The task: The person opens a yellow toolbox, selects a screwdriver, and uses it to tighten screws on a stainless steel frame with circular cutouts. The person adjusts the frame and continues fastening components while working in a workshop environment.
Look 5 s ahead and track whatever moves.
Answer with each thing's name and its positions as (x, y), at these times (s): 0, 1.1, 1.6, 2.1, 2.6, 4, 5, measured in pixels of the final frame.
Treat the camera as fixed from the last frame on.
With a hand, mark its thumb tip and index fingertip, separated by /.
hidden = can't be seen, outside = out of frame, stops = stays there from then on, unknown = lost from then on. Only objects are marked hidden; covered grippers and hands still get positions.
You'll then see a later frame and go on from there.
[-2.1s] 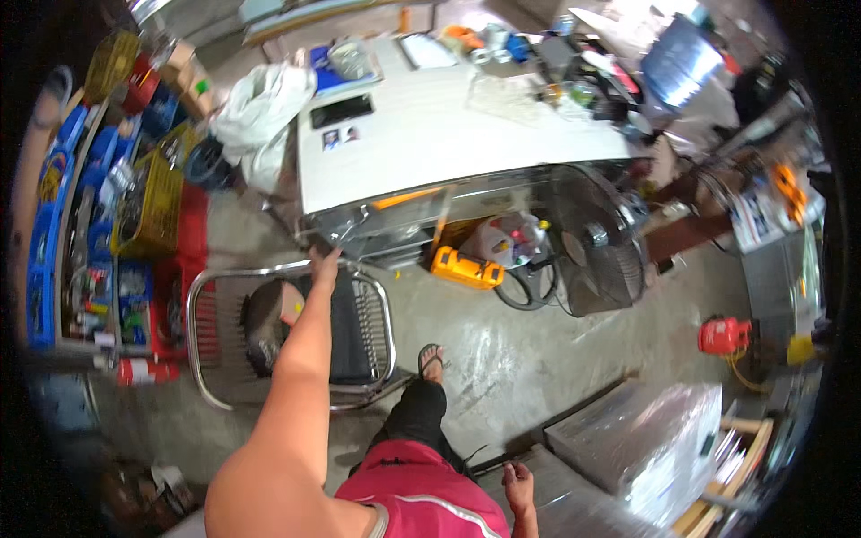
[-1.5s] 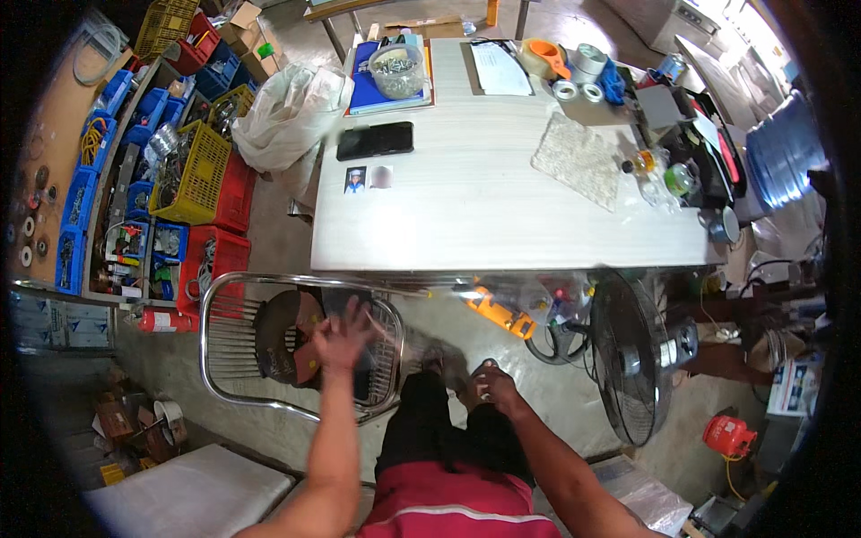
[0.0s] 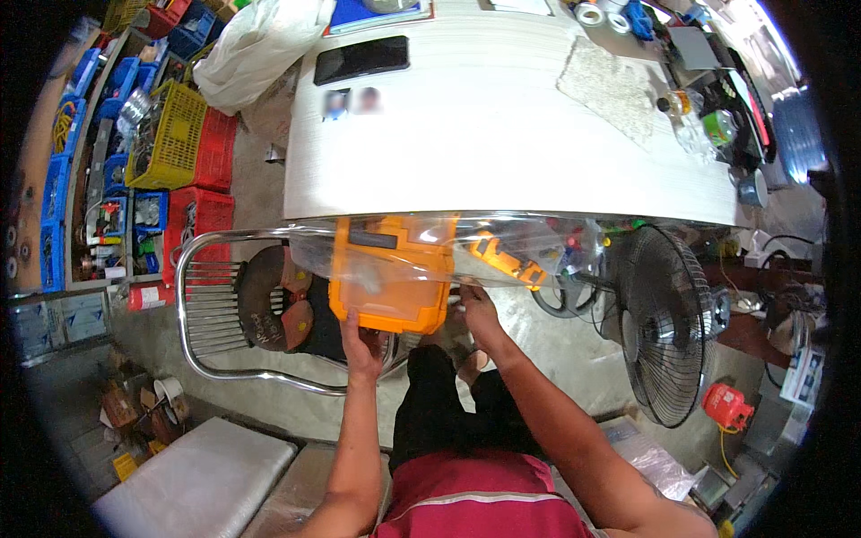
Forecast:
yellow toolbox with black handle: (393, 273) (376, 403) (300, 442) (429, 185) (438, 152) (424, 137) (409, 76)
left hand: (350, 310)/(356, 297) (348, 454)/(343, 441) (273, 500)/(273, 473) (322, 155)/(338, 127) (384, 56)/(368, 70) (278, 238)/(291, 236) (166, 67)/(167, 74)
right hand: (458, 284)/(450, 278) (423, 386)/(418, 401) (364, 451)/(373, 433) (418, 299)/(415, 290) (478, 262)/(456, 259) (620, 228)/(610, 214) (650, 76)/(645, 44)

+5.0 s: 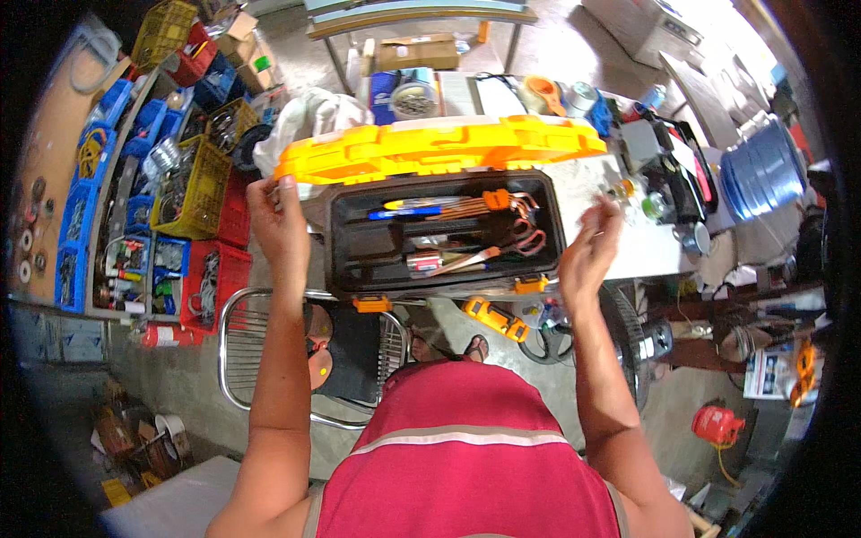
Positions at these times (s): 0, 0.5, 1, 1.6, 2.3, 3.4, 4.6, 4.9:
yellow toolbox with black handle: (441, 208) (445, 219) (436, 211) (429, 210) (423, 219) (458, 188) (443, 199) (447, 235)
black tool tray with tools: (439, 234) (439, 234) (449, 243) (338, 283) (344, 298) (394, 255) (450, 232) hidden
black and yellow screwdriver: hidden hidden hidden hidden hidden (605, 162) (616, 174) (615, 276)
left hand: (287, 181)/(280, 182) (289, 210)/(290, 212) (460, 236)/(453, 216) (308, 303)/(313, 266) (316, 295)/(315, 262) (378, 260)/(383, 226) (467, 243)/(472, 209) (406, 355)/(403, 342)
right hand: (574, 215)/(574, 196) (479, 237)/(481, 212) (516, 209)/(505, 197) (517, 231)/(492, 211) (478, 226)/(475, 204) (581, 162)/(589, 141) (586, 168)/(592, 146) (593, 268)/(599, 252)

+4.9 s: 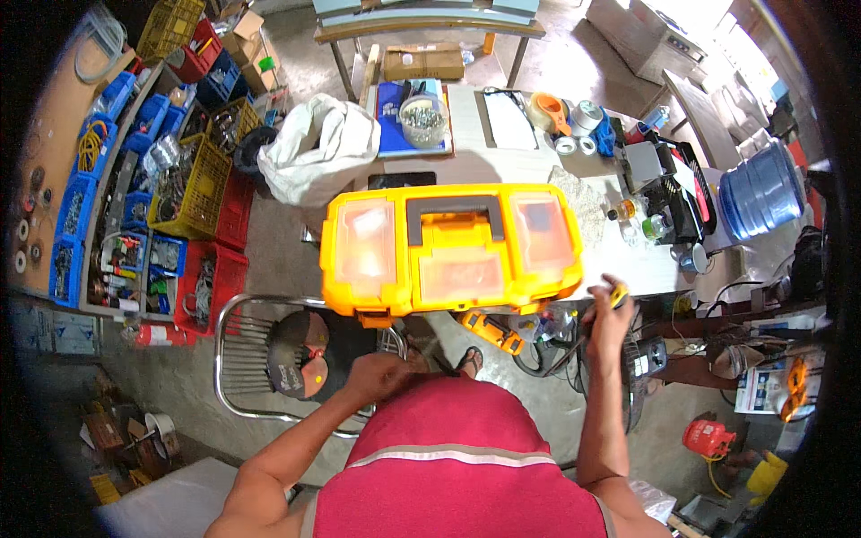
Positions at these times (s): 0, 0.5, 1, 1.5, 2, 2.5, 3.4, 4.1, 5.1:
black and yellow screwdriver: (615, 297) (560, 318) (566, 323) (557, 312) (530, 320) (369, 389) (165, 431) (161, 273) (288, 73)
left hand: (407, 369)/(404, 356) (369, 334)/(364, 311) (356, 324)/(365, 327) (380, 323)/(346, 291) (384, 333)/(362, 312) (350, 448)/(343, 445) (196, 409)/(204, 411) (154, 258)/(159, 260) (283, 63)/(287, 67)
right hand: (594, 289)/(600, 273) (545, 320)/(558, 291) (545, 314)/(569, 293) (532, 311)/(552, 286) (512, 316)/(524, 301) (484, 404)/(480, 396) (168, 439)/(164, 429) (160, 290)/(173, 278) (280, 84)/(289, 81)

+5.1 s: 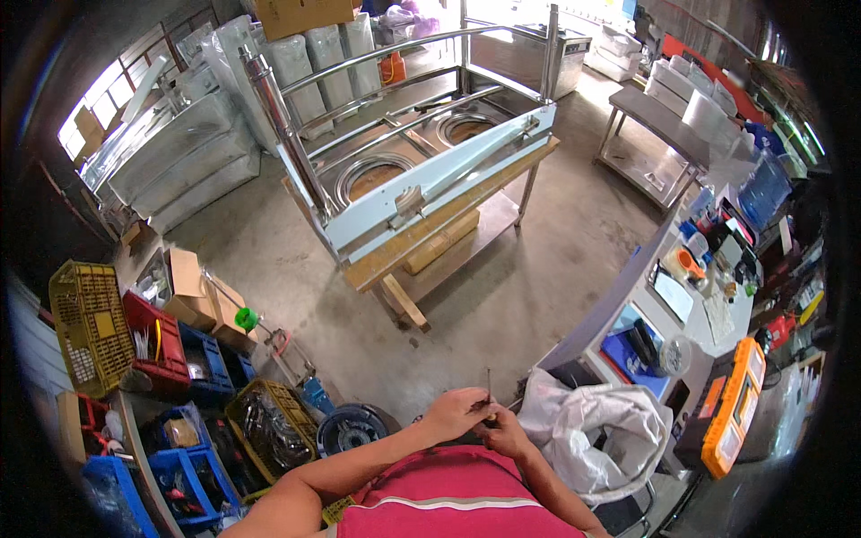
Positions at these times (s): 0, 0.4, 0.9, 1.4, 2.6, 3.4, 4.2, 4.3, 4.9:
black and yellow screwdriver: (488, 408) (516, 282) (549, 196) (554, 168) (563, 169) (527, 146) (527, 139) (528, 139) (551, 144)
left hand: (496, 408)/(488, 404) (463, 260)/(463, 259) (450, 125)/(447, 127) (465, 138)/(463, 137) (474, 166)/(471, 169) (480, 118)/(482, 121) (510, 140)/(512, 135) (503, 139)/(502, 135) (463, 170)/(462, 173)
right hand: (473, 422)/(473, 407) (506, 279)/(499, 286) (546, 188)/(541, 195) (548, 166)/(545, 171) (554, 168)/(553, 172) (524, 147)/(521, 148) (522, 139)/(522, 143) (523, 139)/(524, 142) (543, 145)/(542, 144)

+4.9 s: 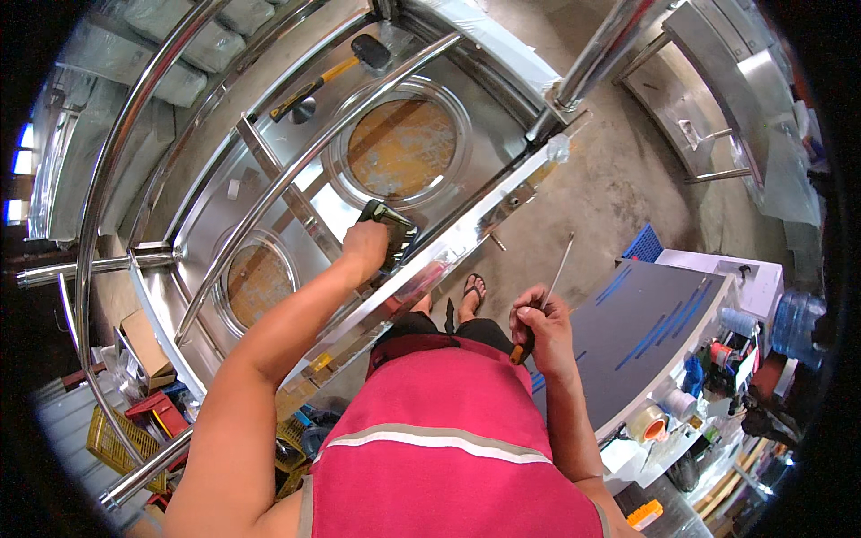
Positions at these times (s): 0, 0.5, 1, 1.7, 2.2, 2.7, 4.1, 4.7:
black and yellow screwdriver: (535, 316) (528, 312) (484, 343) (348, 364) (339, 376) stops
steel rail with end brackets: (430, 280) (430, 280) (430, 280) (347, 356) (328, 380) (345, 365) (319, 381) (312, 383)
left hand: (374, 245)/(374, 244) (380, 237)/(379, 249) (258, 368)/(254, 355) (304, 407)/(310, 401) (298, 389)/(304, 385) (285, 386)/(292, 379) (294, 390)/(298, 385) (289, 392)/(295, 390)
right hand: (520, 308)/(517, 303) (511, 302)/(504, 301) (476, 322)/(471, 315) (333, 337)/(338, 341) (322, 349)/(329, 349) stops

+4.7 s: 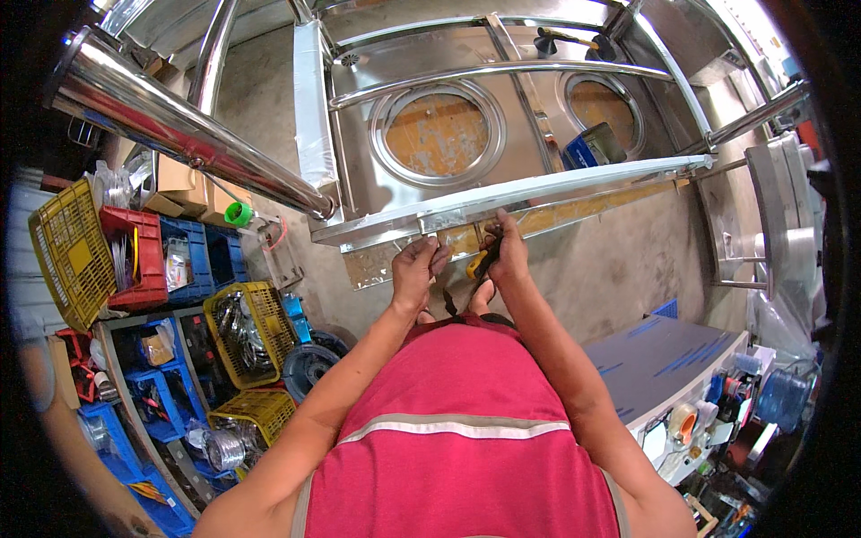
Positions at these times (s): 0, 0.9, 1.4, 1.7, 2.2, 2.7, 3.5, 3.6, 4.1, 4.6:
black and yellow screwdriver: (487, 254) (490, 253) (488, 253) (490, 253) (486, 252) (468, 253) (662, 198) (663, 199) (656, 200) (653, 200)
steel rail with end brackets: (558, 200) (553, 200) (561, 200) (565, 200) (577, 202) (608, 209) (637, 191) (632, 192) (626, 193) (639, 196)
left hand: (431, 239)/(434, 243) (428, 234)/(430, 233) (428, 221)/(425, 220) (428, 221)/(422, 219) (422, 222)/(421, 216) (403, 217)/(403, 215) (363, 234)/(361, 231) (358, 237)/(358, 233) (352, 239)/(355, 235) (369, 241)/(368, 235)
right hand: (502, 211)/(495, 221) (506, 211)/(497, 221) (505, 208)/(497, 217) (507, 206)/(500, 218) (503, 207)/(495, 216) (486, 206)/(474, 217) (679, 169)/(667, 175) (677, 169)/(666, 173) (673, 175)/(662, 178) (673, 178)/(660, 178)

